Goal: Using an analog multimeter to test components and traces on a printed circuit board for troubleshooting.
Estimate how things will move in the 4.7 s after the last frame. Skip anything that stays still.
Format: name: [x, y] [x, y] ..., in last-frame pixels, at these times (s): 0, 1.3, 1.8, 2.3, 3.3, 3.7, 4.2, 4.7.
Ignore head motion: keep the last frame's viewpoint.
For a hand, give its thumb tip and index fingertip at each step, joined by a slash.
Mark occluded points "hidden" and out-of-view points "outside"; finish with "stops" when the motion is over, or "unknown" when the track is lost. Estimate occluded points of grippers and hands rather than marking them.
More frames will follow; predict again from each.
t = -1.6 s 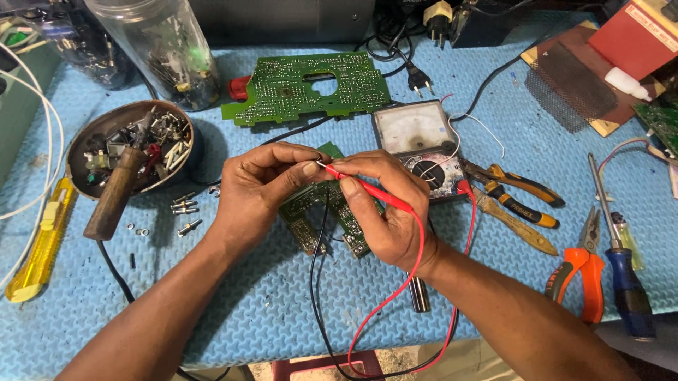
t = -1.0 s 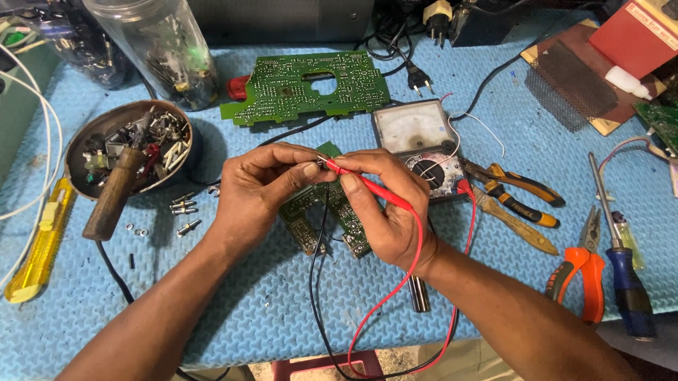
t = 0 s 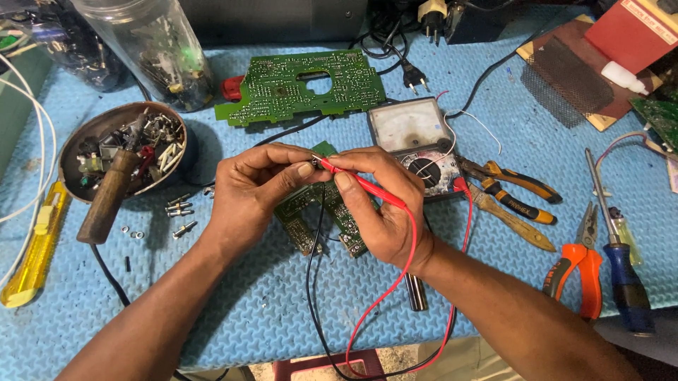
red multimeter probe: [363, 185] [315, 212] [474, 164] [495, 151] [439, 160] [360, 164] [354, 165] [366, 172]
black multimeter lead: [310, 258] [301, 265] [296, 258] [295, 264] [293, 270] [297, 267] [299, 261] [302, 251]
thin white wire: [447, 116] [447, 116] [443, 120] [477, 104] [486, 99] stops
left hand: [312, 170]/[313, 161] [308, 162]/[308, 153] [301, 164]/[304, 156] [300, 165]/[303, 156] [299, 165]/[302, 156] [305, 165]/[306, 156] [310, 166]/[312, 156] [310, 168]/[313, 159]
right hand: [344, 174]/[333, 161] [305, 237]/[279, 229] [451, 160]/[435, 157] [471, 146]/[489, 130] [408, 162]/[427, 170] [368, 170]/[345, 134] [345, 150]/[332, 129] [352, 165]/[343, 147]

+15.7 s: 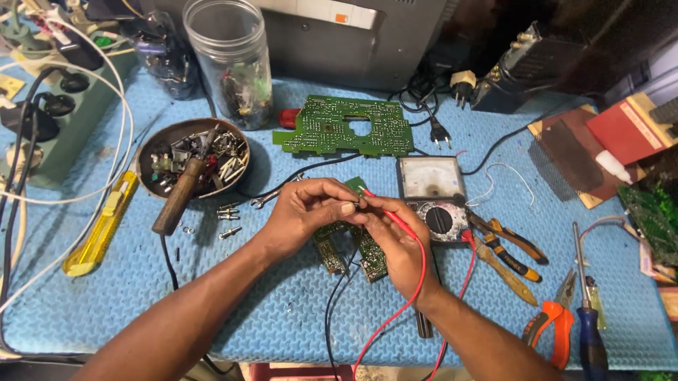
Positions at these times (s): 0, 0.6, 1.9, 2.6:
red multimeter probe: [390, 214] [410, 217] [399, 230] [395, 229]
right hand: [370, 218]/[369, 199] [379, 220]/[390, 203] [368, 224]/[371, 217] [364, 224]/[367, 217]

